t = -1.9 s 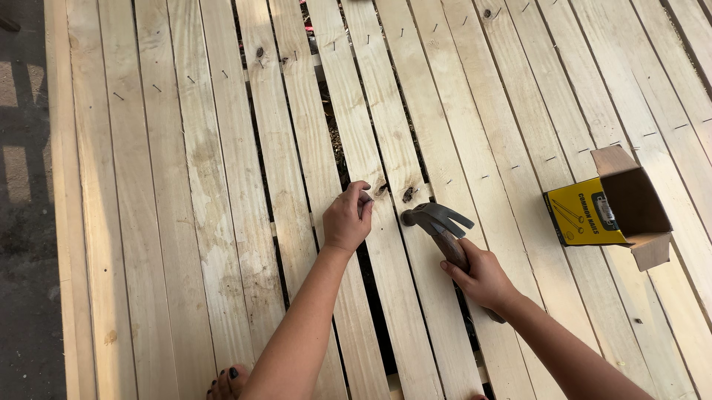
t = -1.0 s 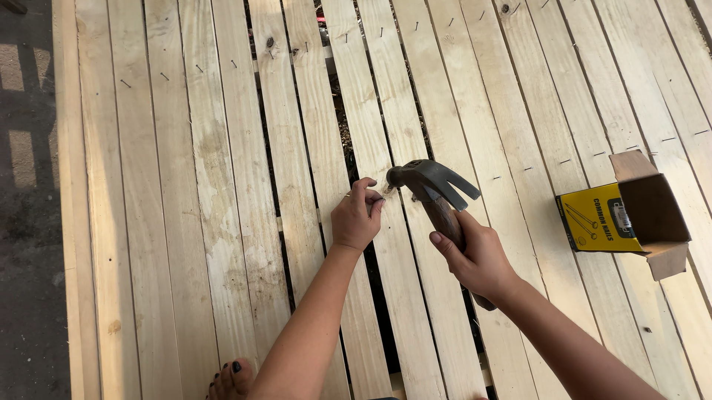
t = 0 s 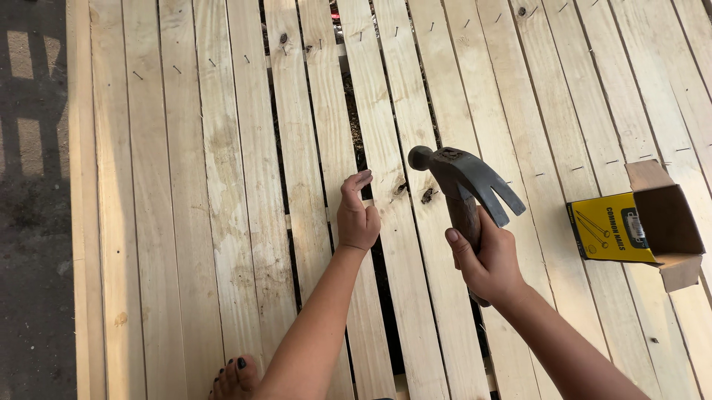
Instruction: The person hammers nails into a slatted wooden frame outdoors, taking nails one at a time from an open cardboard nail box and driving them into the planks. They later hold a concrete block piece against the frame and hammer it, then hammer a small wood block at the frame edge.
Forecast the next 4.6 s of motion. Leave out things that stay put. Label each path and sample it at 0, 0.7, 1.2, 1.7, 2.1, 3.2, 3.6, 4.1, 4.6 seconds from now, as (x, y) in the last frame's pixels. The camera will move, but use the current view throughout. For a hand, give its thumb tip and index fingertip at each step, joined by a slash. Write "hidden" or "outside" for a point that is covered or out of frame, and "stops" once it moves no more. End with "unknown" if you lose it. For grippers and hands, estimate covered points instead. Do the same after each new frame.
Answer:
claw hammer with wooden handle: (464, 208) (447, 198) (698, 229) outside (438, 112) (419, 223) (417, 251) (414, 274) (415, 274)
open yellow cardboard nail box: (636, 226) (636, 226) (621, 210) (575, 142) (307, 101) (280, 120) stops
small steel nail: hidden hidden hidden hidden hidden hidden (336, 178) (348, 191) (358, 202)
left hand: (363, 205)/(361, 173) (351, 189)/(343, 156) (595, 215)/(595, 220) (520, 148)/(543, 141) (307, 121)/(319, 111) (309, 116)/(321, 113) (346, 183)/(344, 176) (327, 194)/(335, 195) (366, 206)/(367, 201)
right hand: (447, 234)/(455, 235) (440, 211)/(453, 219) (660, 227)/(648, 235) (665, 210)/(672, 206) (420, 156)/(431, 148) (391, 241)/(401, 232) (391, 261)/(400, 258) (388, 283)/(395, 280) (391, 285)/(398, 281)

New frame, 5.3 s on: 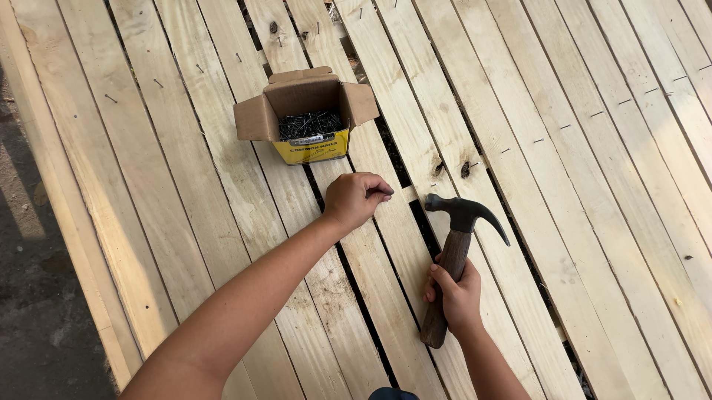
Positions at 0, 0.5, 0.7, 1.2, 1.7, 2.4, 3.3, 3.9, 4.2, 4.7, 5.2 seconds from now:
claw hammer with wooden handle: (455, 251) (450, 247) (447, 233) (445, 228) (419, 235) (428, 222) (405, 247) (414, 251) (429, 253) (430, 251) (422, 235)
left hand: (388, 196)/(390, 194) (393, 198)/(388, 179) (391, 200)/(381, 184) (388, 206)/(377, 177) (304, 122)/(314, 119) (320, 99)/(328, 90) (330, 210)/(335, 210) (351, 209)/(349, 206) stops
right hand: (432, 266)/(437, 262) (435, 258)/(436, 263) (435, 254)/(439, 264) (429, 251)/(436, 252) (412, 241)/(423, 249) (419, 232)/(421, 251) (397, 256)/(402, 273) (410, 259)/(404, 268) (423, 263)/(415, 266) (425, 260)/(417, 264) (409, 258)/(416, 263)

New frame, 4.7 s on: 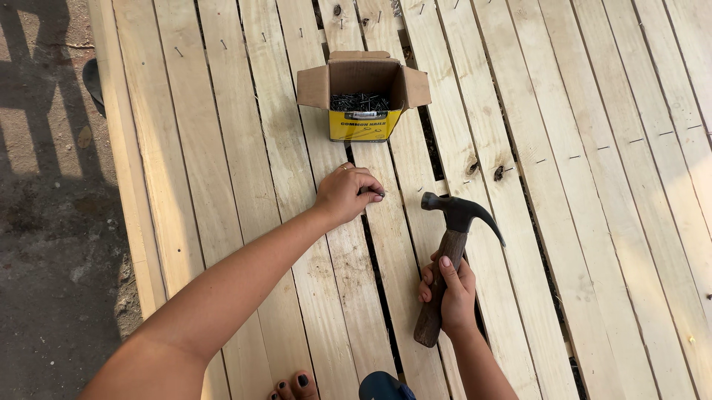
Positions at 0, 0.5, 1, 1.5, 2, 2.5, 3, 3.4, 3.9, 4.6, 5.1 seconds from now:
claw hammer with wooden handle: (451, 249) (447, 230) (450, 231) (433, 216) (421, 221) (429, 230) (422, 228) (423, 231) (398, 240) (396, 241) (408, 242)
small steel nail: hidden hidden hidden hidden hidden (368, 107) (361, 79) (341, 145) (322, 182) stops
left hand: (380, 199)/(378, 196) (383, 200)/(378, 199) (373, 191)/(374, 188) (362, 107)/(370, 108) (377, 92)/(381, 81) (367, 108)/(366, 101) (362, 78)/(362, 69) (341, 145)/(340, 142) (317, 177)/(324, 176) (300, 199)/(306, 200) (317, 188)/(322, 184)
right hand: (445, 256)/(435, 260) (432, 249)/(437, 257) (429, 253)/(435, 252) (417, 230)/(425, 241) (411, 236)/(421, 239) (415, 243)/(421, 255) (410, 240)/(413, 255) (412, 241)/(414, 255) (389, 248)/(389, 258) (390, 248)/(389, 259) (402, 251)/(395, 259)

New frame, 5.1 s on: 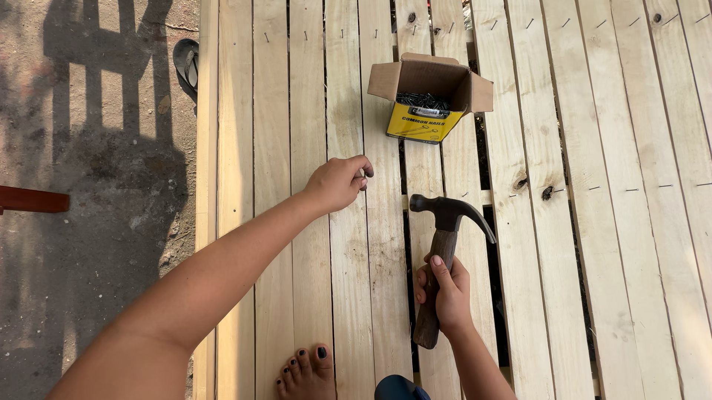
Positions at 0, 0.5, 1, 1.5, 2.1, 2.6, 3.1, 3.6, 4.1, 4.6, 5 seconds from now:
claw hammer with wooden handle: (443, 248) (464, 245) (462, 245) (462, 244) (438, 236) (448, 232) (412, 242) (491, 192) (541, 173) (540, 159) (452, 178)
small steel nail: (365, 177) (382, 196) (382, 200) stops
left hand: (363, 182)/(367, 179) (378, 200)/(381, 195) (379, 204)/(381, 200) (381, 201)/(386, 199) (381, 205)/(385, 175) (367, 181)/(382, 163) (348, 177)/(377, 158) (435, 104)/(440, 102) (444, 113)/(444, 103) (444, 84)/(446, 70) (372, 139)/(367, 144)
right hand: (435, 255)/(427, 262) (457, 252)/(447, 260) (455, 250)/(445, 258) (455, 250)/(445, 258) (425, 252)/(436, 259) (428, 248)/(435, 253) (408, 249)/(418, 253) (475, 201)/(470, 215) (535, 172)/(527, 199) (528, 170)/(532, 194) (446, 186)/(446, 202)

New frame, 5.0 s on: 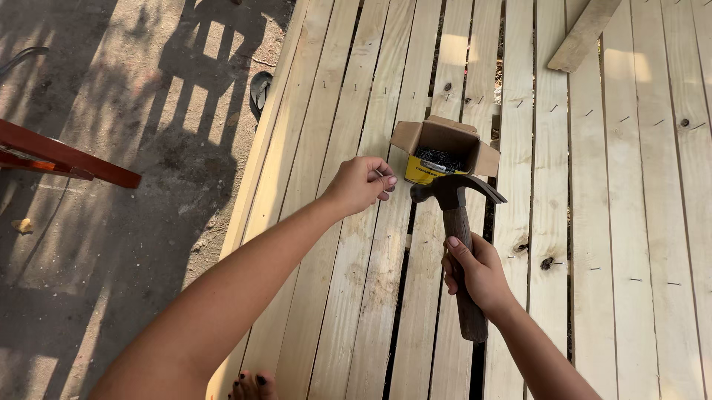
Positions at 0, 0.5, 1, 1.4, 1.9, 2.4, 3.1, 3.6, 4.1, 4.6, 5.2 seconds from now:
claw hammer with wooden handle: (457, 229) (431, 229) (428, 228) (435, 232) (435, 243) (426, 242) (400, 255) (406, 240) (521, 195) (507, 190) (505, 186)
small steel nail: (390, 178) (357, 229) (357, 230) (359, 231) (364, 230) (366, 231) (364, 237) (363, 229) hidden hidden hidden
left hand: (393, 181)/(388, 184) (358, 229)/(354, 227) (356, 229)/(352, 229) (357, 229)/(354, 230) (364, 229)/(359, 230) (367, 231)/(360, 230) (365, 234)/(360, 234) (336, 230)/(334, 210) (459, 161)/(456, 160) (460, 155)/(455, 150) (452, 124)/(443, 127)
right hand: (450, 235)/(449, 250) (426, 235)/(424, 249) (421, 234)/(421, 248) (427, 237)/(429, 252) (429, 249)/(436, 266) (419, 252)/(425, 265) (396, 269)/(411, 272) (399, 252)/(412, 257) (509, 201)/(504, 216) (497, 198)/(491, 213) (495, 191)/(489, 206)

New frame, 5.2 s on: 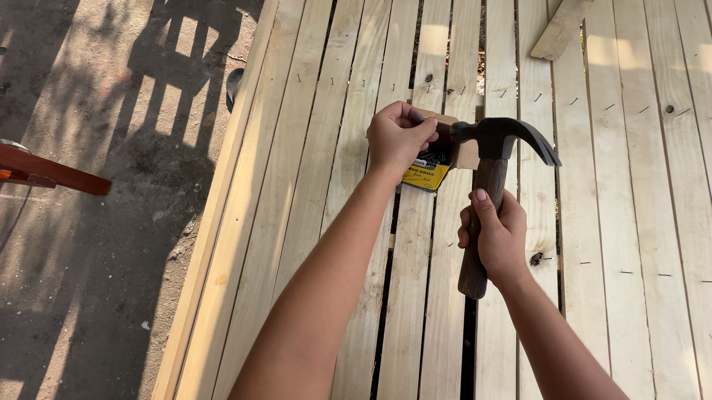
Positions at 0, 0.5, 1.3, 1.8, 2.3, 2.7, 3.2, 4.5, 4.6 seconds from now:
claw hammer with wooden handle: (489, 182) (401, 227) (400, 239) (412, 248) (416, 256) (416, 258) (413, 260) stops
small steel nail: (432, 120) (278, 198) (313, 229) (306, 231) (317, 238) (314, 231) (320, 237) (316, 231) (315, 231)
left hand: (433, 118)/(424, 122) (277, 204)/(280, 197) (310, 234)/(313, 224) (307, 231)/(306, 230) (318, 238)/(311, 236) (314, 232)/(317, 221) (319, 240)/(319, 223) (315, 231)/(312, 229) (315, 232)/(312, 230)
right hand: (479, 188)/(473, 203) (393, 240)/(398, 250) (393, 249)/(399, 262) (402, 259)/(408, 268) (406, 270)/(420, 278) (406, 270)/(422, 277) (403, 273)/(420, 282) stops

